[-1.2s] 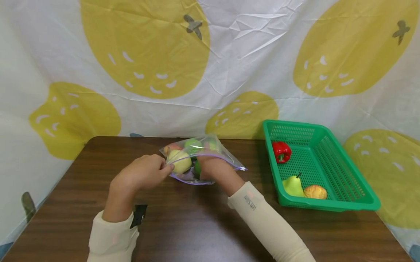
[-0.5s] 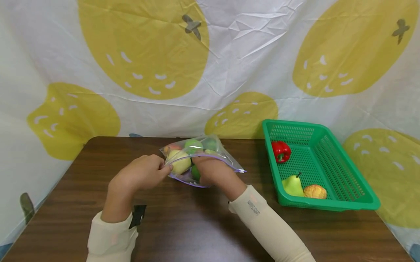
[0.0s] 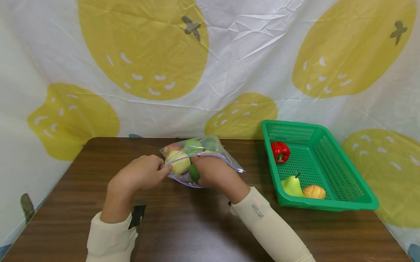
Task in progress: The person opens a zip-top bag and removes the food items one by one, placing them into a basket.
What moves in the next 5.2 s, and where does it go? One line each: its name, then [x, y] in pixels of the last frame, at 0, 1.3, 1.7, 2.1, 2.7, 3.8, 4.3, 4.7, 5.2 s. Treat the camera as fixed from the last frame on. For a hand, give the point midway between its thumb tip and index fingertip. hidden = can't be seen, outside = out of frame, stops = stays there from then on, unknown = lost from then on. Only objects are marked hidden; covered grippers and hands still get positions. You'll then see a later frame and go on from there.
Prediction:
dark green avocado: [198, 172] [197, 173] [198, 174] [207, 169] [244, 159] [311, 154] [321, 163] [324, 171] [325, 181]
right hand: [194, 168] [194, 171] [194, 171] [200, 168] [235, 157] [300, 153] [311, 162] [310, 164] [314, 178]

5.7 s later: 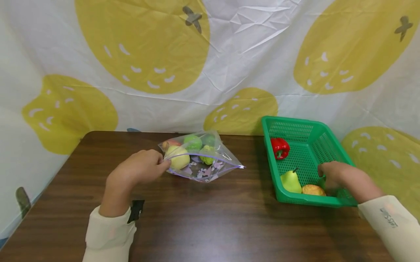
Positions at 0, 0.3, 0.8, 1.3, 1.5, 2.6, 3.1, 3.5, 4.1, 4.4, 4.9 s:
light green long pepper: [208, 155] [208, 155] [208, 155] [208, 155] [208, 155] [208, 155] [206, 155] [205, 156] [205, 159] [204, 162] [204, 164]
right hand: [314, 180] [316, 180] [312, 164] [270, 165] [238, 175] [195, 160] [198, 156] [200, 156] stops

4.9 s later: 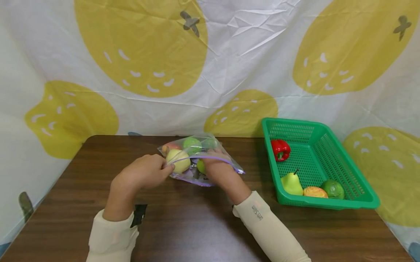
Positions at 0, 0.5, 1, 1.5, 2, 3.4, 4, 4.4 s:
light green long pepper: [203, 166] [200, 168] [198, 169] [198, 170] [200, 170] [272, 140] [292, 140] [289, 148]
right hand: [202, 161] [199, 164] [197, 165] [198, 166] [200, 167] [264, 138] [284, 138] [282, 144]

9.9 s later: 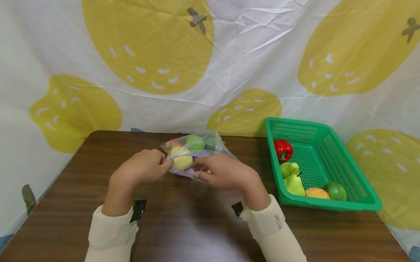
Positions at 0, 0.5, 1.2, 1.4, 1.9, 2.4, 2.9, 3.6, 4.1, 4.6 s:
pale yellow round pear: [180, 158] [180, 158] [180, 158] [179, 158] [182, 160] [186, 164] [193, 169] [195, 170] [195, 171] [197, 173]
right hand: [191, 170] [180, 162] [176, 161] [174, 157] [175, 161] [179, 161] [183, 165] [190, 170] stops

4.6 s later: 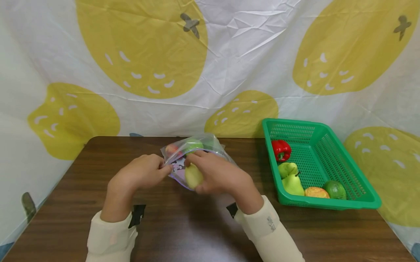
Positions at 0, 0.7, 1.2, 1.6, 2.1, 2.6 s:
pale yellow round pear: [195, 176] [198, 182] [201, 185] [210, 179] [238, 151] [269, 115]
right hand: [191, 173] [193, 179] [196, 181] [204, 176] [226, 149] [254, 118]

